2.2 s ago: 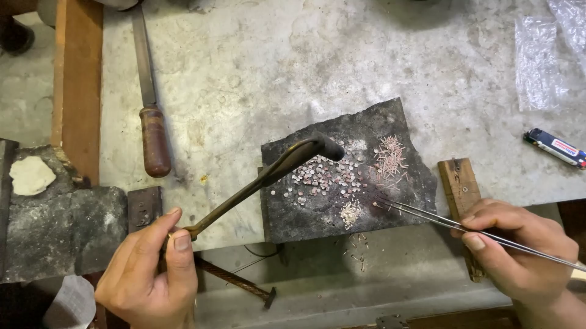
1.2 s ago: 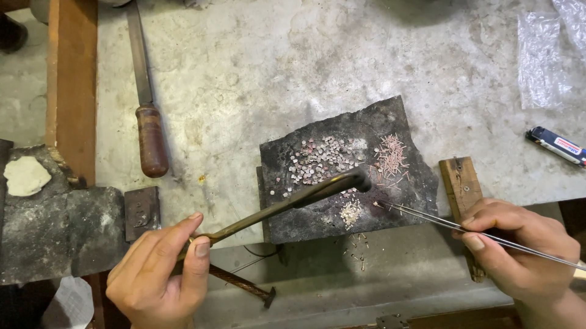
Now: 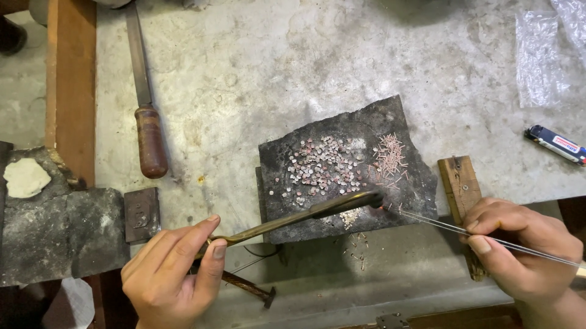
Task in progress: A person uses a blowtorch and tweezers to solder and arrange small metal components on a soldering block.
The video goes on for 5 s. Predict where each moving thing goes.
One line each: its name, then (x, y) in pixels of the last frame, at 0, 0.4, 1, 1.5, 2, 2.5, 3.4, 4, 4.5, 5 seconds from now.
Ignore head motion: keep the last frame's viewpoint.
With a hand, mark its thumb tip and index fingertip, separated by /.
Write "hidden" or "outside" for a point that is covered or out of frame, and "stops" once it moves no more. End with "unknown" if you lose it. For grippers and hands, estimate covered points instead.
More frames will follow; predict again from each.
brass blowtorch: (298, 217) (297, 217) (284, 211) (277, 205) (279, 206) (281, 208) (287, 212) (297, 219) stops
left hand: (221, 237)/(217, 222) (220, 235)/(216, 223) (205, 235)/(201, 221) (196, 236)/(192, 218) (200, 235)/(196, 218) (201, 236)/(197, 219) (207, 236)/(204, 221) (218, 237)/(217, 223) (221, 237)/(217, 222) (225, 238)/(221, 223)
right hand: (474, 236)/(476, 230) (473, 237)/(475, 231) (476, 237)/(477, 227) (460, 240)/(465, 227) (460, 238)/(464, 228) (463, 239)/(467, 226) (463, 239)/(466, 227) (475, 240)/(477, 228) (481, 236)/(481, 227) (480, 237)/(481, 225)

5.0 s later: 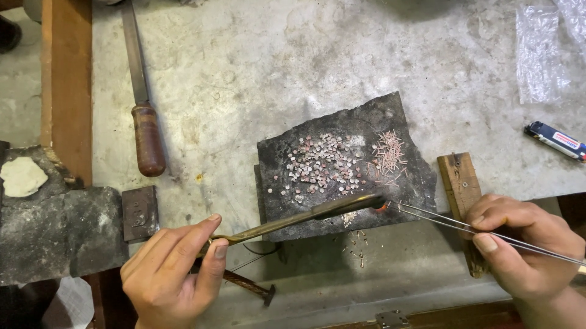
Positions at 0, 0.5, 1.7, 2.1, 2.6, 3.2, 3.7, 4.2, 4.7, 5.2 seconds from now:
brass blowtorch: (299, 218) (302, 221) (302, 219) (303, 221) (304, 220) (300, 225) (259, 197) (235, 183) (241, 182) (243, 181)
long steel tweezers: (490, 234) (490, 234) (490, 234) (490, 234) (490, 234) (490, 234) (490, 235) (486, 237) (492, 243) (484, 265)
tiny metal stud with pin: (374, 201) (374, 201) (374, 201) (374, 201) (374, 201) (374, 201) (374, 201) (374, 201) (387, 204) (383, 204)
left hand: (223, 237)/(219, 222) (226, 238)/(221, 224) (229, 241)/(222, 221) (227, 244)/(222, 221) (228, 244)/(223, 221) (231, 245)/(219, 232) (181, 241)/(171, 221) (159, 238)/(156, 217) (163, 238)/(158, 216) (165, 236)/(162, 215)
right hand: (479, 234)/(480, 223) (480, 232)/(479, 223) (481, 233)/(480, 223) (478, 234)/(478, 223) (475, 235)/(477, 224) (476, 235)/(476, 224) (475, 237)/(478, 224) (473, 238)/(475, 227) (473, 240)/(480, 235) (471, 273)/(478, 261)

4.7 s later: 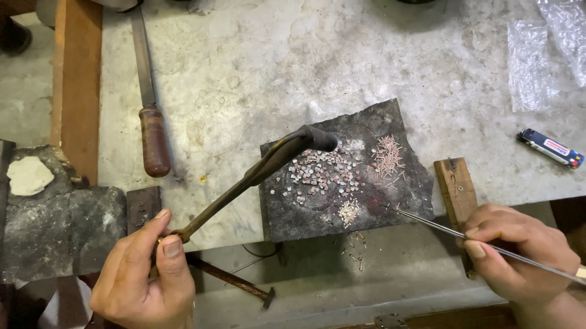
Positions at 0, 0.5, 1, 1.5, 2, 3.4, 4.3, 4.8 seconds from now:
long steel tweezers: (487, 245) (480, 266) (491, 262) (494, 261) (479, 258) (490, 257) (500, 259) (525, 232)
right hand: (469, 242)/(476, 237) (467, 275)/(473, 262) (484, 270)/(483, 262) (491, 269)/(486, 259) (451, 256)/(458, 244) (472, 257)/(469, 246) (460, 250)/(464, 245) (521, 236)/(525, 223)

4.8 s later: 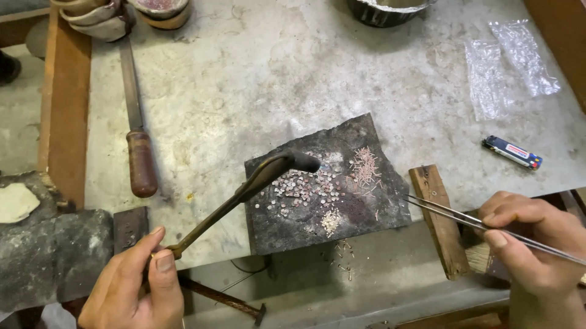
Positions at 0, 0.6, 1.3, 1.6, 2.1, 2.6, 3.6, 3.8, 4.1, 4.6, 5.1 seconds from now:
long steel tweezers: (494, 230) (514, 202) (509, 188) (505, 213) (467, 267) (454, 263) (468, 258) (459, 241) (449, 238) (437, 242) (436, 242)
right hand: (491, 234)/(494, 222) (485, 211)/(481, 203) (476, 198)/(468, 197) (494, 216)/(492, 215) (431, 247)/(432, 240) (427, 247)/(432, 242) (430, 248)/(432, 238) (433, 239)/(436, 229) (419, 235)/(421, 227) (407, 243)/(408, 231) (409, 241)/(408, 231)

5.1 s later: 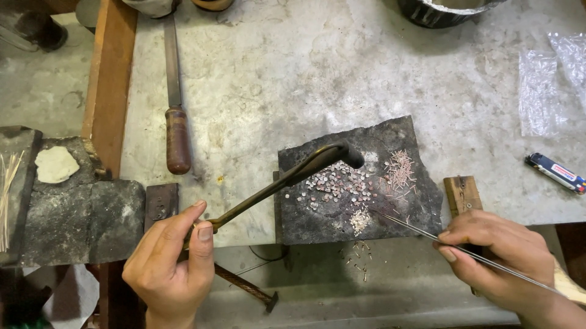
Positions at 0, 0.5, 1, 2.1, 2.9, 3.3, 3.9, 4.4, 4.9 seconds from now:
brass blowtorch: (279, 184) (281, 184) (295, 198) (325, 214) (321, 211) (324, 214) (288, 191) (313, 209) (314, 212)
long steel tweezers: (471, 254) (469, 252) (487, 248) (497, 249) (497, 247) (499, 247) (471, 237) (493, 234) (493, 234)
left hand: (205, 225)/(201, 206) (207, 223)/(203, 206) (223, 225)/(220, 210) (259, 231)/(253, 214) (253, 230)/(248, 214) (257, 232)/(251, 214) (217, 223)/(213, 208) (244, 228)/(240, 213) (247, 229)/(242, 213)
right hand: (441, 249)/(441, 239) (436, 249)/(437, 236) (467, 246)/(470, 237) (477, 248)/(478, 238) (475, 244)/(480, 236) (474, 243)/(478, 235) (450, 242)/(451, 223) (478, 237)/(477, 225) (478, 237)/(478, 227)

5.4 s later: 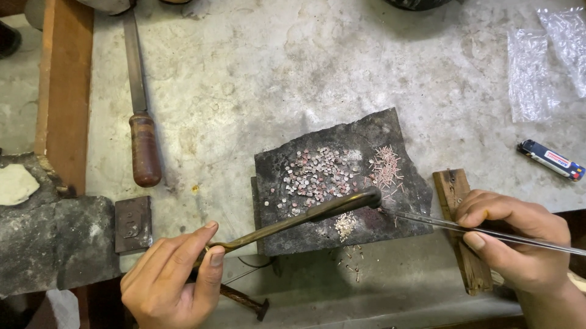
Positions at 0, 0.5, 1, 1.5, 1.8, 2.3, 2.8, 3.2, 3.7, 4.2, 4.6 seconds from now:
brass blowtorch: (294, 221) (295, 222) (299, 226) (302, 227) (302, 226) (302, 225) (305, 225) (306, 225) (307, 226) stops
left hand: (221, 244)/(216, 227) (221, 245)/(216, 228) (226, 246)/(221, 228) (228, 248)/(223, 228) (229, 247)/(223, 227) (230, 248)/(224, 228) (232, 247)/(226, 228) (232, 247)/(227, 228) (233, 248)/(228, 227) stops
right hand: (466, 235)/(466, 223) (467, 236)/(466, 224) (477, 230)/(476, 220) (471, 232)/(471, 221) (471, 232)/(471, 221) (473, 231)/(471, 222) (478, 228)/(476, 221) stops

